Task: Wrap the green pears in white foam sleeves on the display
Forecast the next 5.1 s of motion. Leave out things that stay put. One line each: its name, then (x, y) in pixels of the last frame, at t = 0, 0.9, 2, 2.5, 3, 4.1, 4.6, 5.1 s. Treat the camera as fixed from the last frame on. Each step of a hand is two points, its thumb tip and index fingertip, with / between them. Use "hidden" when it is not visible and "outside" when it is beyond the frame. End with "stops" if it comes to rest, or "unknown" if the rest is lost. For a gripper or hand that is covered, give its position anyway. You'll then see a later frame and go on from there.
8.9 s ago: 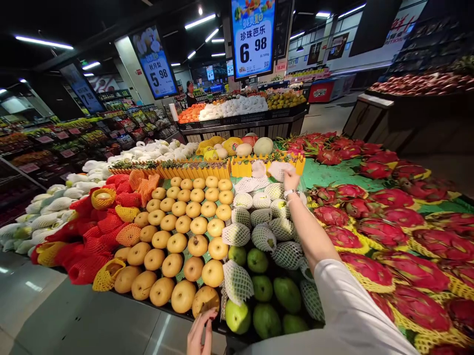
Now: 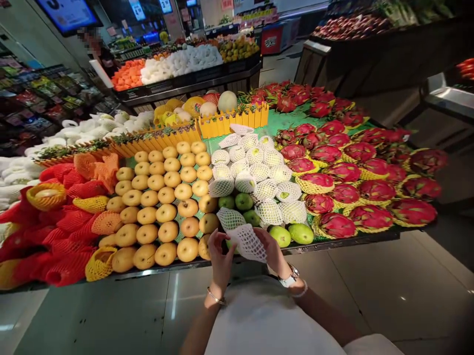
white foam net sleeve: (247, 243) (257, 258) (242, 261) (246, 258) (249, 256) (274, 246) (289, 261) (285, 259)
green pear: (279, 236) (279, 236) (279, 236) (279, 234) (299, 239) (284, 239) stops
left hand: (232, 241)/(222, 232) (244, 259)/(246, 260) (244, 261)/(237, 269) unknown
right hand: (252, 241)/(251, 232) (251, 263)/(244, 244) (299, 236)/(302, 221) (274, 238)/(280, 224) (292, 247)/(296, 225) (285, 243)/(281, 228) (308, 247)/(280, 223) (301, 241)/(278, 222)

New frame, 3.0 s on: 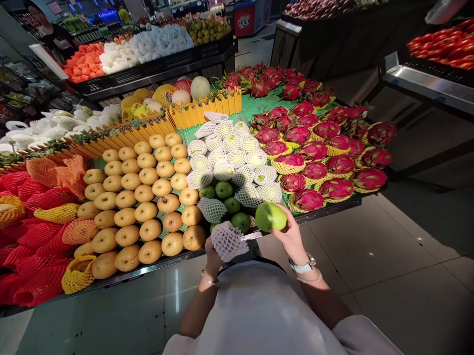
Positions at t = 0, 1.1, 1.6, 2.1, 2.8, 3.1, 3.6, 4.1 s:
white foam net sleeve: (228, 241) (250, 228) (263, 239) (261, 237) (253, 225) (253, 223) (244, 224) (235, 224)
green pear: (270, 217) (260, 220) (262, 220) (260, 220) (254, 225) (253, 223) (245, 224) (236, 224)
left hand: (236, 241)/(229, 251) (254, 235)/(256, 223) (247, 224)/(247, 223) (241, 225)/(239, 232) (242, 217)/(243, 215) (243, 230)/(246, 222) (258, 236)/(232, 212) (248, 236)/(218, 209)
right hand: (267, 225)/(271, 205) (262, 224)/(259, 210) (280, 224)/(257, 206) (275, 219)/(256, 206) (267, 215)/(251, 213) (263, 212)/(248, 212) (260, 215)/(245, 206) (259, 230)/(249, 206)

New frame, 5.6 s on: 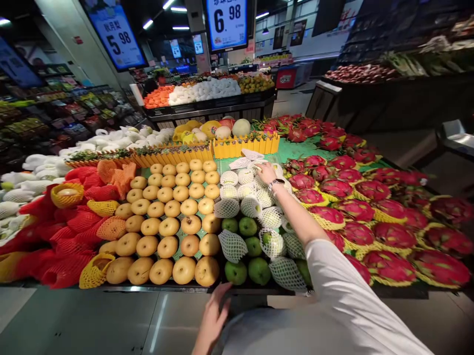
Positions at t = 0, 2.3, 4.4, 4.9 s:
white foam net sleeve: (253, 156) (259, 296) (224, 285) (227, 278)
left hand: (227, 299)/(233, 287) (231, 271)/(237, 280) (230, 288)/(229, 279) (233, 277)/(231, 270)
right hand: (257, 171)/(254, 165) (249, 311)/(233, 309) (260, 276)/(260, 258) (262, 282)/(262, 259)

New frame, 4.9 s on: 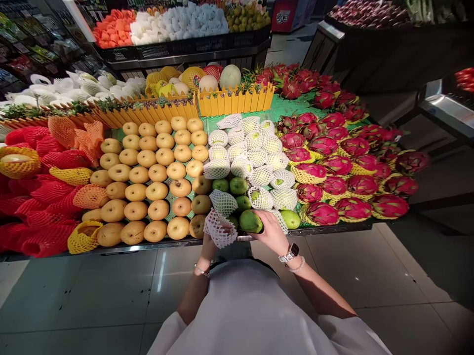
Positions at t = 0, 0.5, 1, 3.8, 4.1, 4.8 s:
white foam net sleeve: (220, 229) (233, 230) (239, 231) (237, 216) (242, 213) (251, 217)
green pear: (250, 222) (254, 221) (256, 227) (240, 223) (244, 220) (252, 220)
left hand: (224, 230)/(222, 224) (245, 239)/(242, 224) (251, 244)/(253, 228) (231, 233)/(228, 218) (238, 227)/(236, 215) (242, 232)/(248, 223)
right hand: (250, 231)/(251, 213) (264, 226)/(257, 209) (258, 244)/(252, 215) (241, 241)/(247, 203) (243, 234)/(253, 204) (249, 234)/(263, 210)

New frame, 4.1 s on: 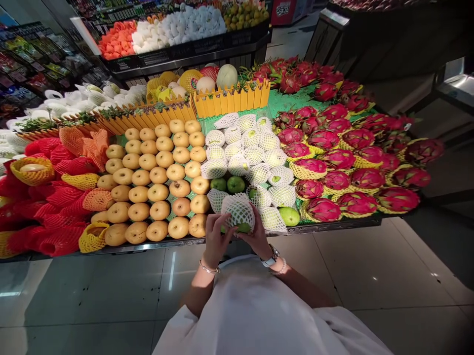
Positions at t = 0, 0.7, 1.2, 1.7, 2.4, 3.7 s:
white foam net sleeve: (238, 211) (248, 214) (252, 217) (229, 230) (245, 223) (248, 222)
green pear: (239, 218) (248, 217) (252, 218) (229, 230) (245, 223) (248, 222)
left hand: (232, 225)/(229, 213) (236, 230)/(242, 221) (249, 248)/(255, 241) (224, 234)/(219, 217) (233, 231)/(237, 220) (209, 256)/(214, 251)
right hand: (237, 231)/(248, 202) (244, 232)/(259, 208) (251, 230)/(263, 210) (243, 239)/(237, 218) (255, 231)/(242, 215) (220, 127)/(219, 129)

